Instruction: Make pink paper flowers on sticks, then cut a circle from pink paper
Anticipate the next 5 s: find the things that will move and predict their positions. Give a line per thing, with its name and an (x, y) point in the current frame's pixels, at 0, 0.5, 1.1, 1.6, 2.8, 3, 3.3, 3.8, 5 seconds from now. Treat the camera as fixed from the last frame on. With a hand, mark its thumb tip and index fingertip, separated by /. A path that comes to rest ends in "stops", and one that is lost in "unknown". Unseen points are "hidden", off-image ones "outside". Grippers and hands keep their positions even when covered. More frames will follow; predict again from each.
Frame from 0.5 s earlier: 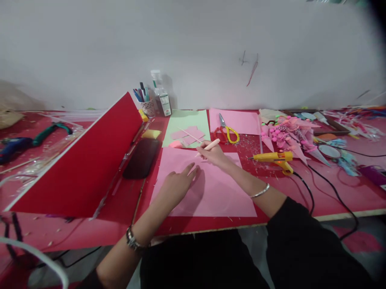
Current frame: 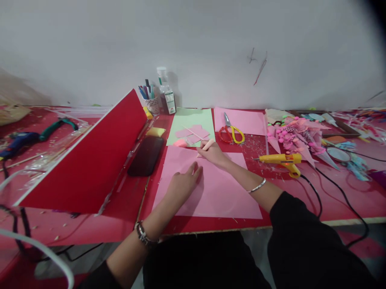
pale peach marker pen: (206, 147) (221, 147) (232, 151) (239, 155) (252, 177) (253, 182) (252, 190) (254, 190) (203, 165)
left hand: (193, 177)/(200, 168) (193, 177)/(199, 168) (192, 176)/(200, 167) (191, 176)/(199, 168) (191, 176)/(200, 167) (191, 176)/(200, 167) (191, 177)/(200, 167) (191, 177)/(200, 168) (169, 193)/(172, 183)
right hand: (198, 148)/(204, 153) (214, 149)/(219, 152) (225, 153)/(231, 156) (232, 157)/(236, 162) (241, 177)/(247, 183) (242, 182)/(248, 188) (239, 191)/(248, 198) (240, 189)/(247, 195) (196, 166)/(196, 169)

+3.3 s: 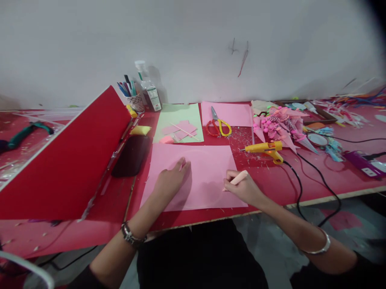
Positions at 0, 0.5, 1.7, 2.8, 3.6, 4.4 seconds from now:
pale peach marker pen: (236, 180) (239, 180) (188, 160) (176, 148) (197, 139) (181, 145)
left hand: (179, 173)/(188, 163) (179, 173)/(187, 164) (157, 192)/(160, 182) (152, 189)/(157, 181) stops
right hand: (225, 182)/(233, 188) (225, 181)/(232, 186) (181, 162)/(181, 165) (170, 150)/(177, 154) (191, 139)/(198, 146) (175, 147)/(181, 153)

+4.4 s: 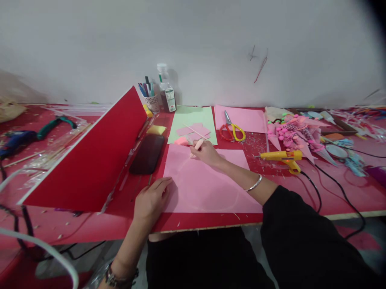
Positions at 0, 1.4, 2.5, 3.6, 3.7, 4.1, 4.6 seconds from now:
pale peach marker pen: (198, 146) (197, 187) (257, 176) (252, 247) (244, 239) (233, 161) (227, 144)
left hand: (167, 188)/(171, 180) (169, 187)/(171, 180) (170, 185)/(169, 175) (217, 208)/(230, 206) (214, 205)/(228, 206) (172, 190)/(169, 177) (173, 182)/(166, 168)
right hand: (192, 148)/(198, 154) (191, 194)/(197, 198) (246, 173)/(244, 180) (222, 234)/(220, 245) (218, 232)/(218, 241) (221, 163)/(217, 165) (229, 150)/(223, 147)

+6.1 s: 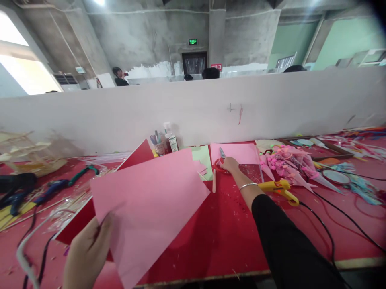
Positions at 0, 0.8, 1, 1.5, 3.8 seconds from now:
large pink paper sheet: (151, 205) (180, 149) (180, 150) (180, 152) (191, 153)
scissors with red and yellow handles: (224, 160) (236, 172) (235, 175) (229, 176) hidden
left hand: (120, 216)/(121, 218) (170, 176)/(170, 176) unknown
right hand: (222, 163)/(224, 161) (231, 176)/(229, 175) (230, 180)/(228, 180) (229, 193)/(226, 186) unknown

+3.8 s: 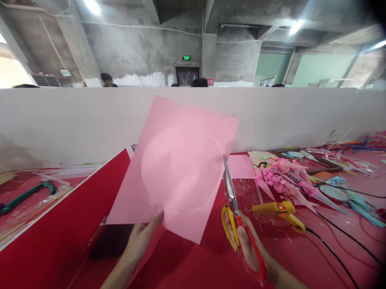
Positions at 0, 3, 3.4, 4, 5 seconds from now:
large pink paper sheet: (180, 169) (171, 171) (170, 173) (167, 176) (166, 179)
left hand: (162, 211)/(166, 213) (136, 202)/(137, 205) unknown

